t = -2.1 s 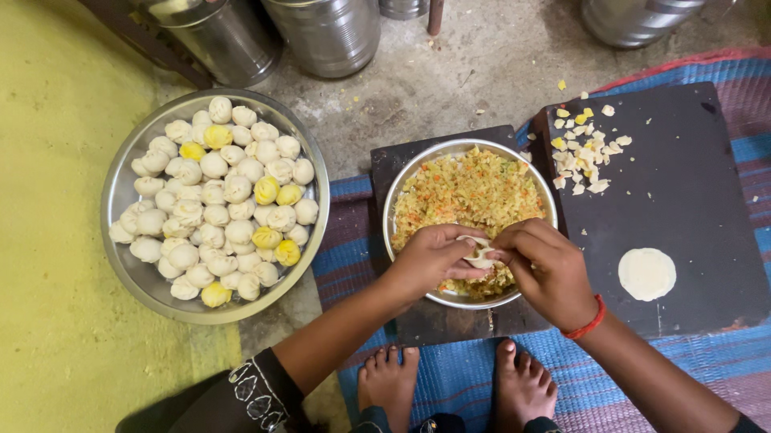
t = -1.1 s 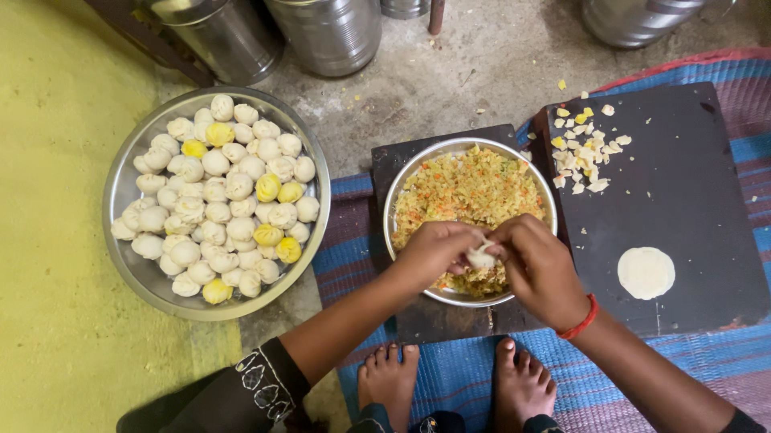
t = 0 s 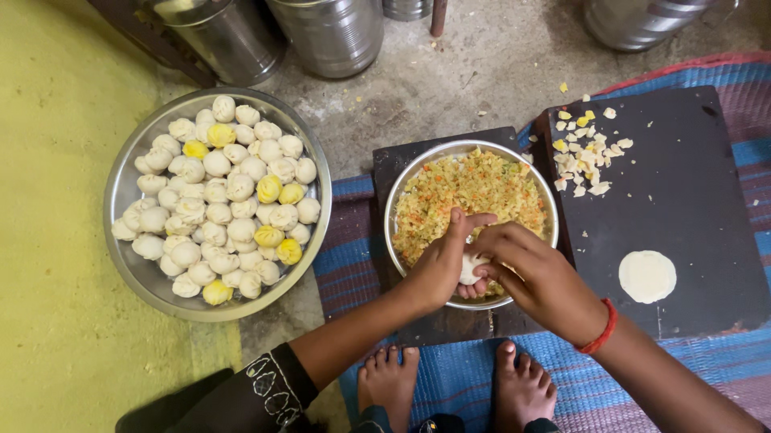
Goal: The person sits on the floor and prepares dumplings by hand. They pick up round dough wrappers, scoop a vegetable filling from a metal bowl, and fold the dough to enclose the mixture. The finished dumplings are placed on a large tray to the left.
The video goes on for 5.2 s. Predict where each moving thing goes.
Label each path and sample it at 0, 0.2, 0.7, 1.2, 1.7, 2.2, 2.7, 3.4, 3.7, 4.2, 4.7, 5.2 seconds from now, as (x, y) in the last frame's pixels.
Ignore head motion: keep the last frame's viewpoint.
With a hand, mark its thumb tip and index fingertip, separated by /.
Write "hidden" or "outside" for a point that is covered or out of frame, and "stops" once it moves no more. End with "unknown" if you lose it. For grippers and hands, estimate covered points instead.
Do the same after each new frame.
white pleated dumpling: (472, 267) (473, 264) (468, 262) (468, 260) (475, 252) (483, 227) (489, 233) (482, 246) (466, 235) (452, 233) stops
clump of dough scraps: (587, 156) (587, 156) (587, 156) (587, 156) (587, 156) (587, 156) (587, 156) (587, 156) (587, 156) (598, 125) (622, 109) (612, 118)
left hand: (454, 213)/(495, 223) (445, 209)/(493, 222) (451, 208)/(496, 233) (451, 205)/(493, 232) (466, 205)/(497, 233) (488, 238)/(489, 217) (490, 239)/(496, 226) (479, 224)/(487, 269) (454, 220)/(489, 246) (438, 218)/(474, 239) stops
right hand: (482, 272)/(475, 250) (486, 264)/(481, 253) (484, 272)/(475, 257) (486, 268)/(479, 260) (492, 262)/(486, 249) (507, 244)/(502, 227) (510, 238)/(505, 227) (521, 258)/(508, 243) (590, 169)/(589, 160) (551, 161)/(591, 119) (591, 120)/(597, 112) (567, 140)/(595, 112)

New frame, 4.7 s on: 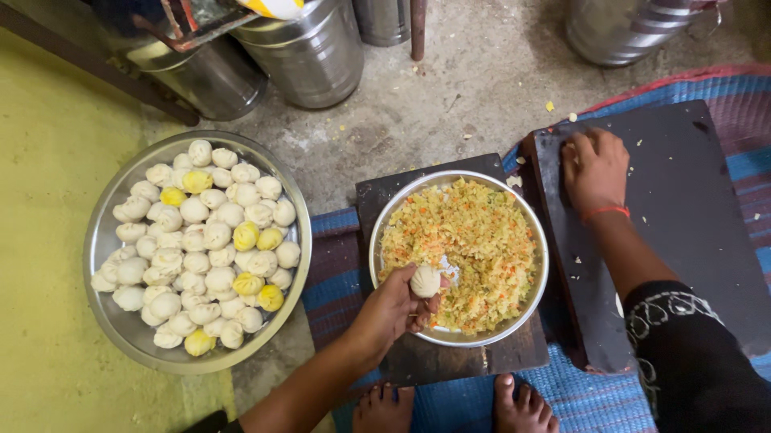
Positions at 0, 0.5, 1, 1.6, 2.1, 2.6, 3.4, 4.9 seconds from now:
white pleated dumpling: (425, 281) (425, 282) (427, 282) (426, 284) (427, 287) (425, 283) (430, 275) (417, 253)
clump of dough scraps: (585, 154) (575, 164) (593, 164) (611, 163) (592, 208) (604, 194) (624, 172) (648, 193)
left hand: (410, 268)/(448, 288) (409, 267)/(447, 286) (410, 266)/(448, 287) (410, 269)/(448, 291) (410, 274)/(447, 294) (409, 271)/(448, 290) (413, 263)/(453, 282) (401, 239)/(441, 257)
right hand: (566, 151)/(571, 143) (542, 172)/(568, 143) (548, 167)/(566, 174) (632, 117)/(610, 149) (567, 213)/(592, 190) (550, 180)/(575, 192) (644, 140)/(623, 150) (668, 174)/(653, 166)

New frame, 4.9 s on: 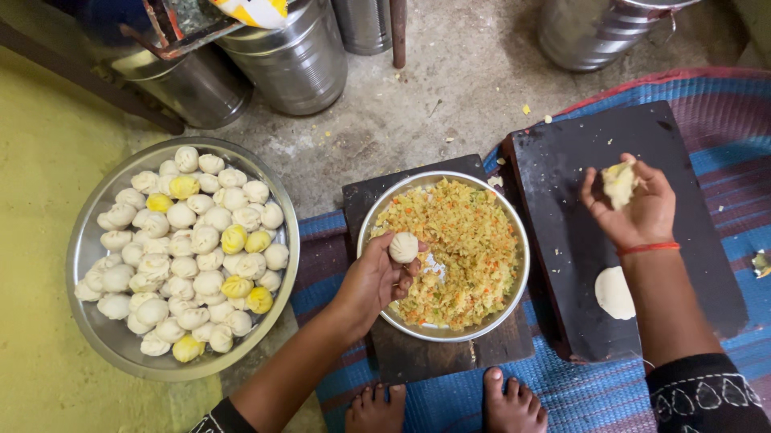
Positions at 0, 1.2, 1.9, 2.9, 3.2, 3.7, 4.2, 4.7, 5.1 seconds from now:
white pleated dumpling: (404, 248) (385, 248) (379, 250) (374, 250) (369, 249) stops
clump of dough scraps: (619, 184) (592, 166) (592, 166) (592, 166) (592, 166) (592, 166) (592, 166) (585, 170) (590, 182)
left hand: (388, 234)/(427, 251) (369, 237)/(407, 252) (361, 237)/(401, 251) (358, 239)/(395, 252) (352, 239)/(390, 250) stops
right hand: (638, 167)/(625, 160) (532, 185)/(527, 174) (494, 199)/(493, 192) (597, 148)/(605, 140) (602, 175)/(594, 166) (523, 218)/(517, 208) (513, 214)/(509, 211) (602, 159)/(602, 158) (548, 177)/(567, 179)

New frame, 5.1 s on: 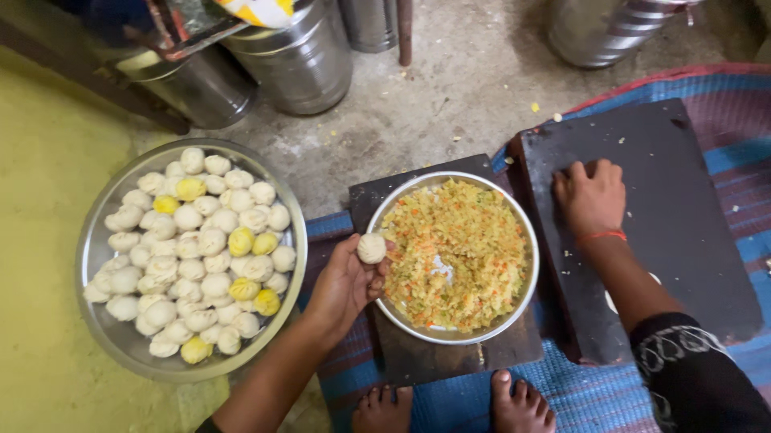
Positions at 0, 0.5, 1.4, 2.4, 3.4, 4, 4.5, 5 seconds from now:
white pleated dumpling: (371, 248) (348, 244) hidden (147, 238) stops
clump of dough scraps: (598, 181) (605, 196) (622, 183) (589, 191) stops
round white dough wrapper: (612, 301) (612, 301) (612, 301) (623, 295) (379, 260) (369, 272) (385, 267) (395, 262)
left hand: (356, 238)/(393, 250) (337, 230)/(366, 243) (157, 204)/(121, 205) (377, 237)/(371, 221) (370, 243)/(381, 237) (381, 263)/(385, 245) (371, 240)/(386, 236) (380, 238)/(396, 233)
right hand: (555, 176)/(574, 178) (624, 167)/(623, 163) (660, 151)/(619, 165) (619, 287)/(638, 276) (438, 294)/(426, 274) (444, 308)/(430, 287) (431, 320)/(415, 291) (435, 319)/(419, 295)

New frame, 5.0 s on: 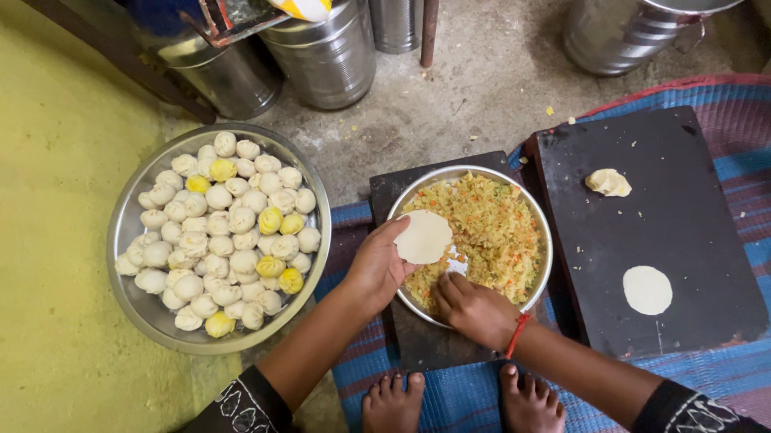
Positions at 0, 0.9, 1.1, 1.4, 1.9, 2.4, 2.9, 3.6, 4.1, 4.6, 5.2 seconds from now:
round white dough wrapper: (423, 237) (450, 245) (453, 245) (453, 248) (458, 250) (466, 271) (462, 263) (460, 272) (466, 282) (469, 281) (469, 274)
left hand: (403, 220)/(419, 217) (435, 227)/(456, 227) (442, 235)/(458, 229) (451, 244)/(467, 233) (449, 240)/(464, 236) (463, 258)/(474, 254) (465, 258)/(471, 245) (471, 268)/(474, 261) (470, 271)/(479, 271) (471, 273)/(481, 260) (467, 261)/(479, 258)
right hand: (451, 304)/(436, 281) (472, 256)/(460, 230) (471, 255)/(465, 228) (467, 260)/(466, 248) (497, 250)/(489, 233) (487, 265)/(480, 254) (492, 275)/(486, 260) (484, 276)/(487, 270) (489, 278)/(489, 271) stops

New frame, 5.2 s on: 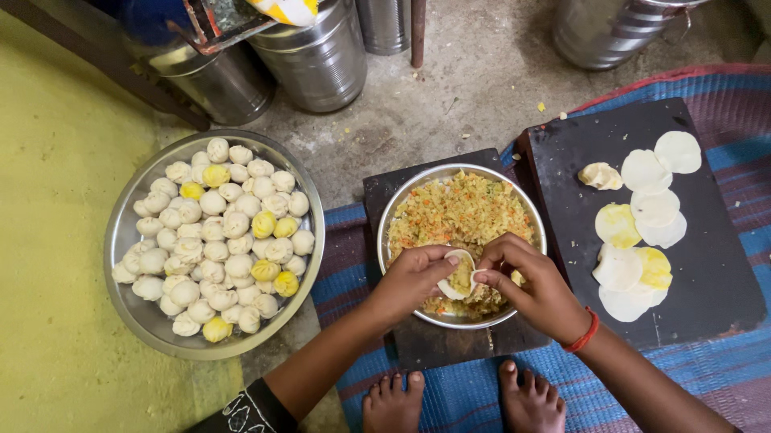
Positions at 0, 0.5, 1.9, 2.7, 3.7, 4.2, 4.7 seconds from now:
round white dough wrapper: (458, 274) (461, 276) (464, 282) (467, 280) (475, 244) (479, 259) (468, 253)
left hand: (456, 261)/(469, 257) (463, 270)/(473, 256) (463, 269)/(475, 265) (465, 276)/(473, 269) (461, 199)/(492, 233) (446, 208)/(500, 235) (429, 209)/(490, 226)
right hand: (478, 280)/(480, 270) (483, 279)/(486, 276) (478, 287)/(485, 276) (476, 284)/(478, 270) (483, 237)/(489, 230) (491, 262)/(496, 251) (482, 259)/(490, 241)

